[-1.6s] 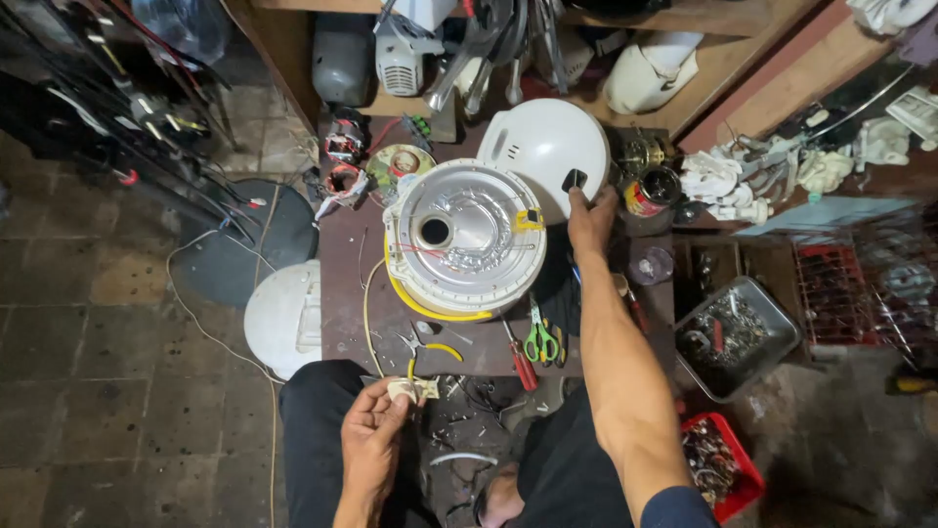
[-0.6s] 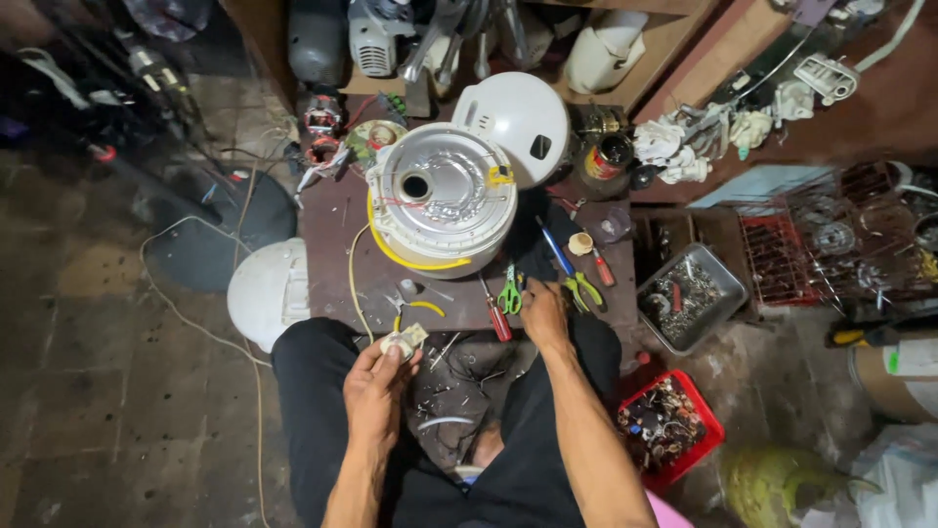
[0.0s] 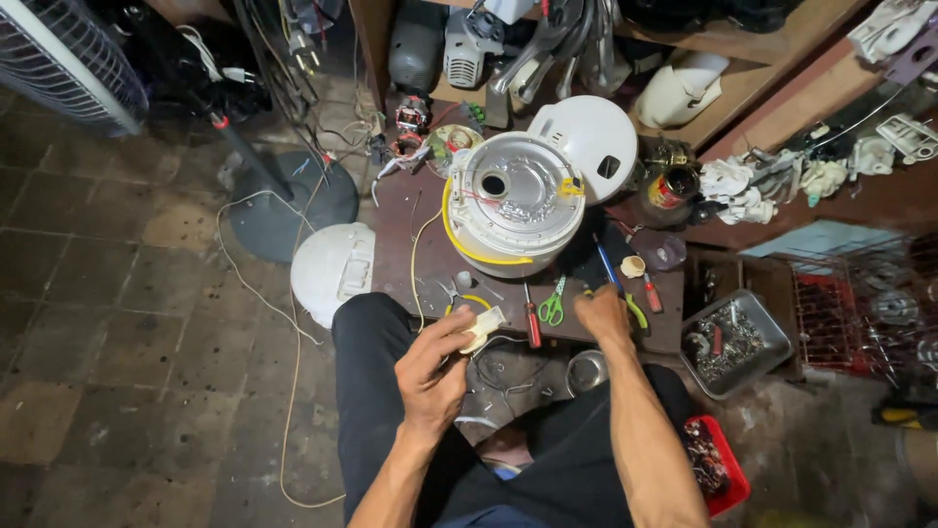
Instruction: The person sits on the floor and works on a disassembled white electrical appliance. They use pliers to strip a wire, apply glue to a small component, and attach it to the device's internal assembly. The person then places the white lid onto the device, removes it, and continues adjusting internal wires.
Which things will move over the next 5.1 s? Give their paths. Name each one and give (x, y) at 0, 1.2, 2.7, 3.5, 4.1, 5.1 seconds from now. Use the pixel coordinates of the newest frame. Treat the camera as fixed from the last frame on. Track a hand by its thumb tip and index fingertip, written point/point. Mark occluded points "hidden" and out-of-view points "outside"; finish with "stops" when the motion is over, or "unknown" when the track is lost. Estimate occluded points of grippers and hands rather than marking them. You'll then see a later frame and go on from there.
small cream plastic component: (482, 327) (518, 332) (494, 355) (487, 377) (478, 385) (477, 392)
yellow and black utility knife: (586, 290) (544, 385) (522, 413) (518, 418) (515, 423) (511, 427)
left hand: (474, 341)/(476, 341) (518, 341)/(510, 325) (477, 376)/(494, 366) (495, 378)/(490, 374) (485, 384)/(481, 381) (485, 391)/(479, 384)
right hand: (580, 300)/(598, 297) (535, 393)/(545, 357) (511, 419)/(508, 402) (507, 420)/(510, 401) (501, 426)/(509, 429) (499, 430)/(505, 429)

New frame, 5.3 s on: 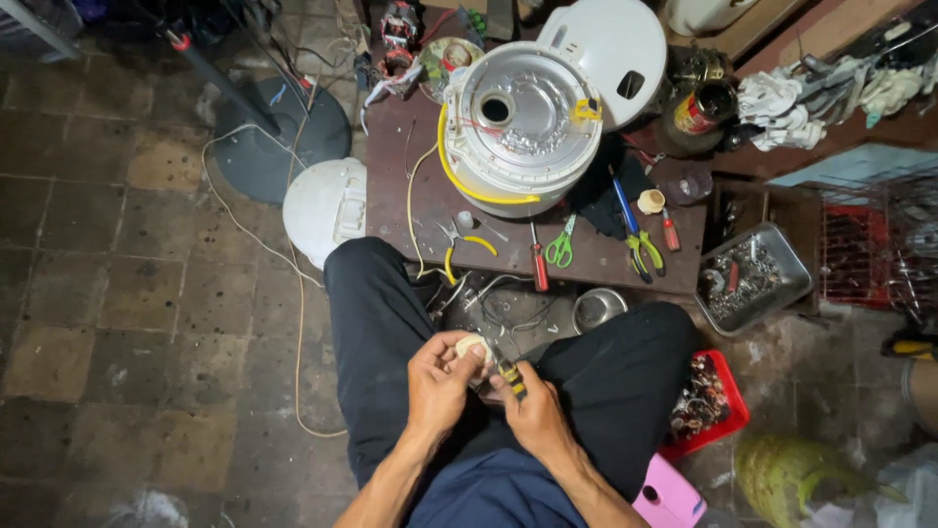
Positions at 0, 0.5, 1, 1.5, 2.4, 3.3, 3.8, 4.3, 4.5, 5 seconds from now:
small cream plastic component: (473, 351) (466, 337) (460, 330) (454, 308) (450, 281) (521, 238) stops
yellow and black utility knife: (510, 375) (513, 368) (525, 355) (582, 238) (579, 239) (584, 246) stops
left hand: (480, 348)/(475, 341) (474, 337)/(471, 320) (463, 328)/(463, 307) (461, 314)/(462, 295) (444, 288)/(446, 282) (436, 291)/(438, 266) (442, 276)/(445, 264) (430, 187)/(436, 172) (440, 120)/(443, 107) (421, 119)/(444, 125)
right hand: (495, 380)/(501, 378) (498, 371)/(508, 331) (508, 358)/(512, 340) (564, 250)/(591, 235) (568, 257)/(584, 236) (511, 258)/(521, 227) (520, 244)/(532, 224) (518, 275)/(509, 269) stops

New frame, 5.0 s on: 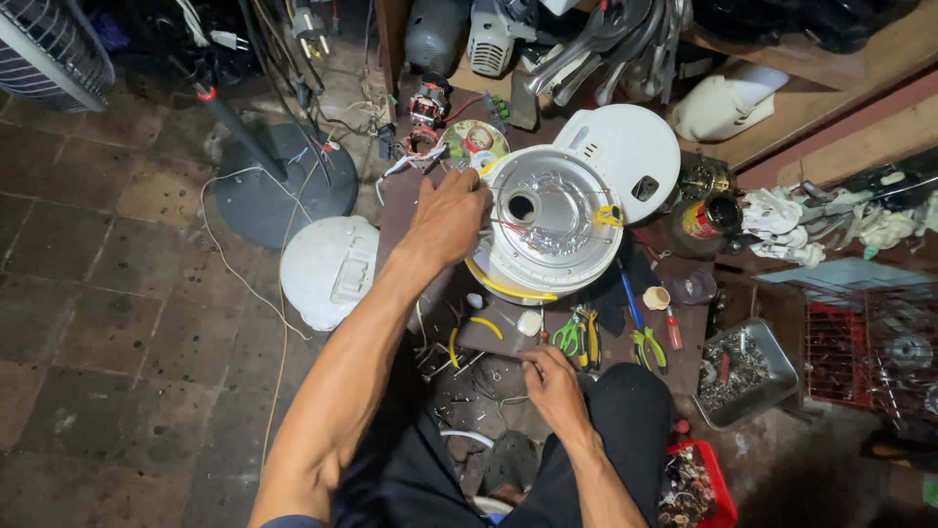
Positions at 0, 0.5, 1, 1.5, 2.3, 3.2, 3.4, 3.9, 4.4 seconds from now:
small cream plastic component: (529, 323) (529, 323) (529, 323) (529, 323) (617, 309) (634, 205) stops
left hand: (455, 215)/(476, 221) (452, 217)/(484, 203) (464, 233)/(483, 216) (435, 247)/(449, 234) (449, 317)/(451, 308) (634, 199)/(615, 193) (637, 197)/(617, 191) (630, 200)/(613, 194) (626, 202)/(610, 193)
right hand: (528, 365)/(518, 357) (526, 366)/(517, 357) (520, 367)/(511, 358) (550, 343)/(554, 323) (605, 325)/(622, 295) (624, 224)/(637, 183) (624, 227)/(640, 187) (632, 226)/(646, 194) (633, 226)/(646, 195)

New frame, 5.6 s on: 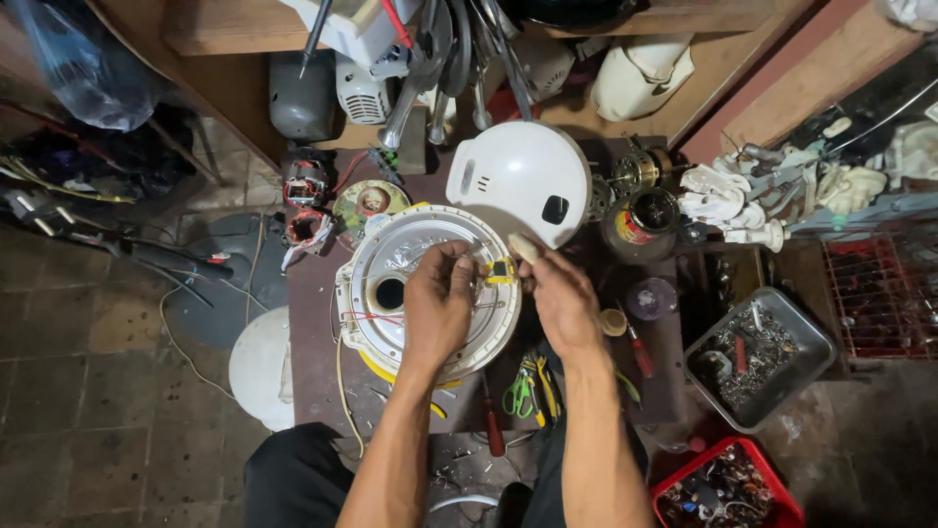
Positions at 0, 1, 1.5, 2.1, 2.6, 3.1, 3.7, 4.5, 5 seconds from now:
white appliance lid: (520, 185) (520, 185) (520, 185) (520, 185) (520, 185) (522, 185) (528, 182) (663, 188) (441, 277)
small cream plastic component: (523, 248) (509, 259) (496, 272) stops
left hand: (465, 259)/(471, 250) (454, 260)/(465, 246) (475, 262)/(464, 244) (491, 262)/(478, 253) (495, 263)/(481, 259) (460, 243)/(468, 249) (452, 246)/(467, 253) (361, 268)/(381, 256) (297, 314)/(306, 244)
right hand: (537, 258)/(516, 242) (505, 280)/(512, 242) (491, 292)/(496, 254) (501, 294)/(507, 248) (502, 293)/(510, 246) (544, 234)/(578, 240) (564, 221)/(582, 230) (710, 249)/(724, 258) (537, 266)/(534, 270)

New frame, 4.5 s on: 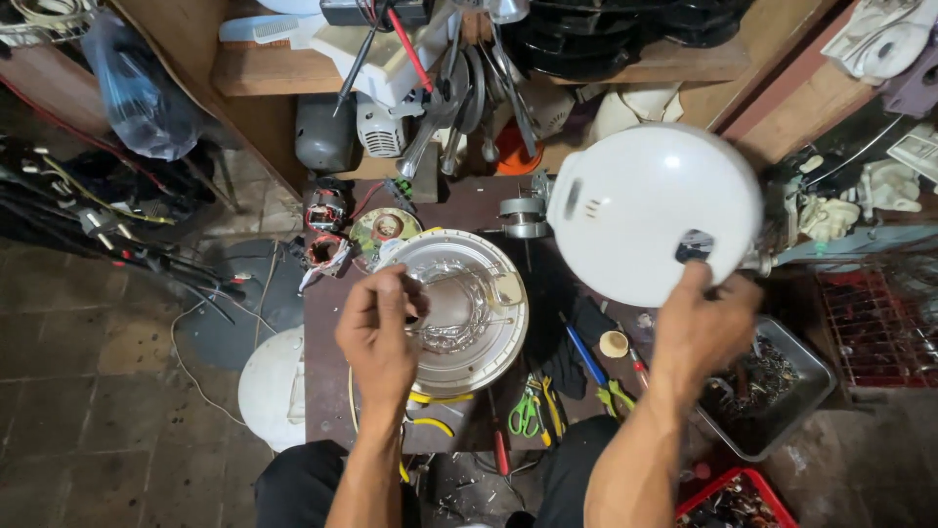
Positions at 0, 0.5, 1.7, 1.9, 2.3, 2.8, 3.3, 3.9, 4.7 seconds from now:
white appliance lid: (657, 214) (456, 291) (445, 305) stops
left hand: (387, 280)/(404, 270) (334, 316)/(340, 258) (342, 302)/(358, 274) (344, 299)/(360, 271) (343, 303)/(360, 272) stops
right hand: (701, 268)/(715, 277) (544, 281)/(540, 286) (514, 319)/(533, 314) stops

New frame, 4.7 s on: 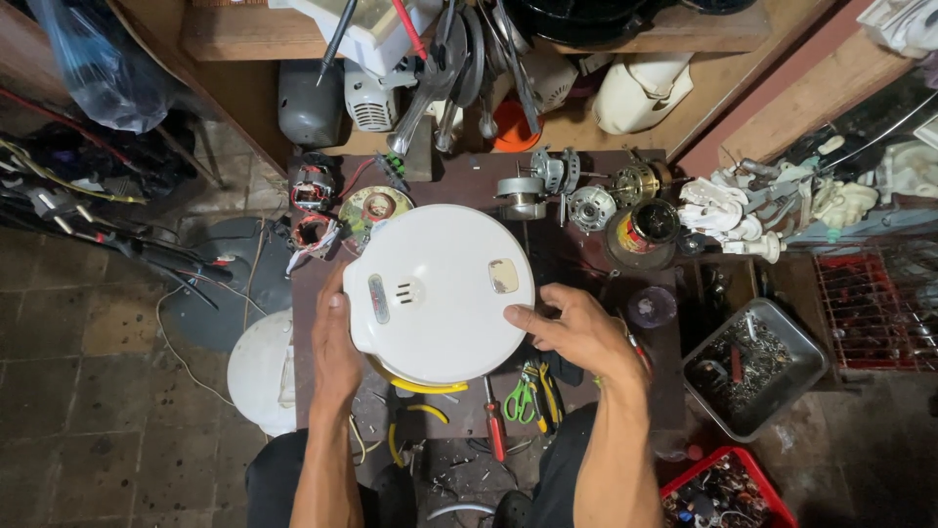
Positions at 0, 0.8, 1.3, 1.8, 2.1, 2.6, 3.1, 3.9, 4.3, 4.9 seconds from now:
white appliance lid: (440, 293) (438, 294) (695, 226) (875, 272) (881, 264) (891, 265) (880, 263) (887, 261) (878, 262) (860, 257)
left hand: (329, 297)/(349, 265) (318, 308)/(336, 266) (353, 322)/(348, 243) (505, 301)/(513, 273) (509, 294)/(518, 269) (509, 290)/(500, 272) (512, 291)/(513, 272) (504, 291)/(506, 275) (507, 292)/(504, 277) (517, 290)/(513, 273)
right hand: (514, 310)/(538, 300) (517, 319)/(534, 302) (800, 324)/(808, 280) outside outside outside (927, 384)/outside (927, 377)/outside (916, 379)/outside (896, 368)/outside

